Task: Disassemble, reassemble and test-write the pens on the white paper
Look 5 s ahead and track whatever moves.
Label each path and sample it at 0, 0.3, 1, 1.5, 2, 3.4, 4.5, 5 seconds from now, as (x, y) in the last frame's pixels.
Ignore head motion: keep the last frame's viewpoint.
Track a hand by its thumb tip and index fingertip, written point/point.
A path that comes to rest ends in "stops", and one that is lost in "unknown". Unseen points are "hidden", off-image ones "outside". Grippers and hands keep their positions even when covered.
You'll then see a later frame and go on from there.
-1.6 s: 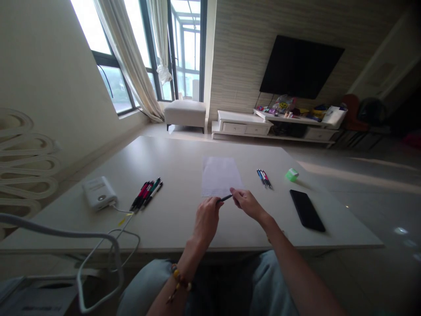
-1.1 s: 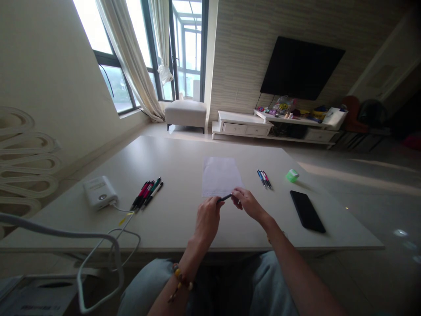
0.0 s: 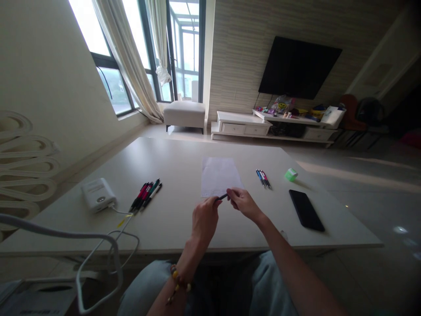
green pen with black grip: (220, 198) (213, 197) (258, 189) (260, 191) (261, 186) (254, 192) (233, 183) (270, 175)
left hand: (220, 201)/(222, 200) (209, 189)/(214, 193) (240, 215)/(242, 217) (235, 213)/(239, 211) (238, 212)/(235, 200) (243, 220)/(240, 208) (241, 202)/(242, 208) (240, 210)/(241, 214)
right hand: (228, 189)/(229, 199) (217, 211)/(214, 193) (274, 174)/(267, 187) (267, 174)/(265, 182) (252, 181)/(252, 184) (245, 191)/(242, 195) (234, 196)/(234, 190) (273, 180)/(272, 180)

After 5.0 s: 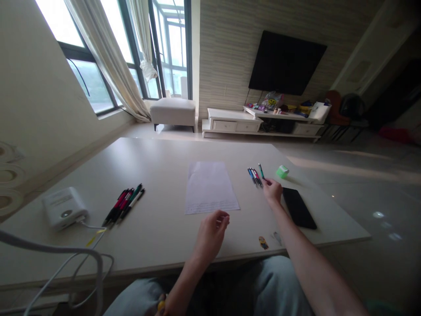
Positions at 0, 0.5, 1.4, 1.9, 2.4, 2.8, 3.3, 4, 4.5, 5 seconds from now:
white and black pen (barrel): (135, 200) (135, 200) (136, 199) (187, 187) (226, 178) (217, 190) (210, 201) (212, 207) (208, 203) (207, 205)
black pen grip section with silver tip: (124, 213) (124, 213) (167, 208) (198, 204) (235, 190) (227, 196) (219, 202) (223, 201) (220, 201) (219, 199)
white sheet of paper: (210, 187) (210, 187) (210, 187) (210, 187) (210, 184) (206, 178) stops
left hand: (229, 217)/(231, 220) (225, 216)/(227, 218) (138, 201)/(137, 202) (190, 186)/(193, 190) (208, 212)/(213, 207) (211, 195)/(212, 178) (214, 205)/(216, 200) (216, 207)/(216, 220) (213, 206)/(217, 204) (211, 205)/(212, 209)
right hand: (264, 179)/(263, 179) (265, 182)/(264, 182) (271, 181)/(266, 178) (213, 194)/(202, 207) (235, 187)/(230, 193) (227, 194)/(224, 202) (219, 195)/(224, 209) (217, 197)/(225, 212) (218, 193)/(224, 208) (215, 194)/(220, 212)

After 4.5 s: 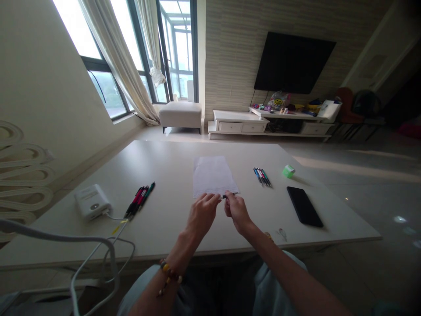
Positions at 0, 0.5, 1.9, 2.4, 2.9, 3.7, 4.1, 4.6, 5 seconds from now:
white and black pen (barrel): (216, 199) (215, 200) (214, 201) (214, 201) (216, 202) (222, 213) (221, 215) (222, 218) (223, 221)
black pen grip section with silver tip: (227, 197) (226, 195) (224, 199) (225, 199) (228, 191) (232, 185) (246, 183) (240, 202) (240, 203)
left hand: (221, 201)/(224, 200) (219, 200)/(220, 205) (216, 203)/(220, 201) (216, 203)/(219, 201) (223, 202)/(223, 205) (228, 197)/(232, 203) (228, 202)/(228, 209) (228, 202)/(229, 209) (231, 205)/(231, 213)
right hand: (225, 190)/(231, 204) (222, 191)/(227, 207) (222, 199)/(222, 199) (223, 199)/(224, 198) (226, 196)/(228, 187) (232, 188)/(232, 181) (243, 185)/(244, 180) (236, 192)/(237, 194) (238, 184)/(236, 187)

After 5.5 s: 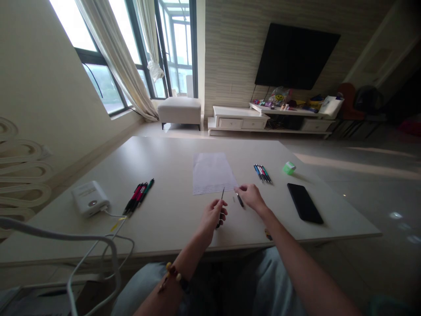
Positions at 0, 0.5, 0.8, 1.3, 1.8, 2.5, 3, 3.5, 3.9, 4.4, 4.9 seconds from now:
white and black pen (barrel): (220, 217) (218, 220) (216, 208) (216, 204) (217, 210) (217, 210) (214, 202) (218, 199) (217, 199) (215, 202) (214, 196)
thin pen ink refill: (222, 195) (238, 183) (232, 202) (230, 201) (230, 201) (230, 201) (230, 201) (237, 180) (227, 186) (220, 195) (217, 189)
left hand: (225, 200)/(226, 207) (222, 198)/(224, 204) (220, 193)/(219, 195) (218, 193)/(216, 190) (221, 216)/(219, 221) (216, 222)/(216, 226) (216, 204)/(211, 205) (220, 201)/(219, 202) (219, 201)/(219, 200) (220, 200)/(223, 196) (216, 196)/(217, 194)
right hand: (233, 189)/(235, 193) (238, 178)/(236, 181) (229, 195)/(229, 197) (245, 189)/(243, 193) (240, 223)/(240, 227) (229, 228)/(229, 229) (232, 206)/(232, 204) (233, 183)/(232, 186) (223, 190)/(222, 191) (218, 193)/(216, 195) (237, 196)/(236, 194)

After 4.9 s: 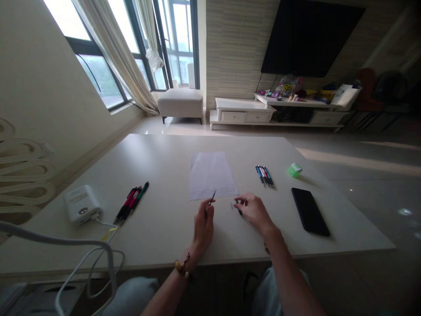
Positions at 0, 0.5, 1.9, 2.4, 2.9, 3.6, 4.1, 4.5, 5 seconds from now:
black pen grip section with silver tip: (239, 210) hidden (233, 206) (227, 188) (221, 195) (221, 207) (220, 205) (221, 209) (218, 204)
left hand: (212, 207)/(213, 203) (208, 206)/(212, 207) (216, 209)/(218, 212) (216, 209)/(219, 212) (216, 209)/(220, 208) (218, 212)/(219, 206) (216, 211)/(218, 206) (217, 212)/(220, 207) (214, 210)/(217, 205)
right hand: (236, 204)/(234, 201) (230, 203)/(230, 205) (230, 198)/(234, 202) (231, 185)/(230, 185) (224, 191)/(224, 191) (223, 200)/(228, 212) (221, 200)/(225, 210) (221, 200)/(224, 205) (219, 200)/(220, 201)

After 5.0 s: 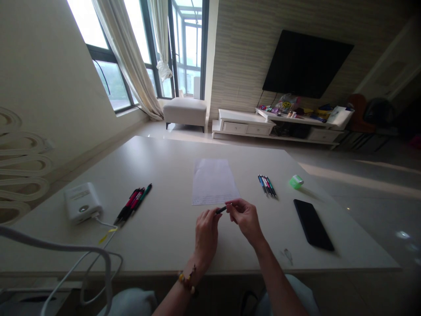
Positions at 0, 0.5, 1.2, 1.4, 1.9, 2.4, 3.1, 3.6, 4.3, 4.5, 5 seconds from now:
white and black pen (barrel): (218, 212) (217, 211) (218, 212) (218, 212) (218, 212) (217, 212) (214, 210) (263, 200) (263, 194) (252, 194) (249, 196)
black pen grip section with silver tip: (224, 208) (223, 207) (224, 209) (224, 209) (224, 209) (223, 207) (203, 197) (250, 210) (252, 197) (238, 194) (239, 198)
left hand: (219, 215)/(222, 210) (219, 215)/(221, 210) (219, 215)/(221, 210) (219, 215)/(221, 210) (219, 216)/(222, 210) (218, 214)/(221, 211) (207, 198)/(213, 200) (226, 220)/(225, 204) (228, 229)/(227, 212) stops
right hand: (226, 204)/(226, 205) (224, 205)/(223, 202) (224, 205)/(225, 206) (224, 205)/(226, 207) (224, 206)/(225, 205) (225, 204)/(221, 203) (214, 217)/(212, 208) (273, 188)/(266, 195) (266, 182)/(256, 188) (244, 187)/(241, 193) (238, 195)/(235, 198)

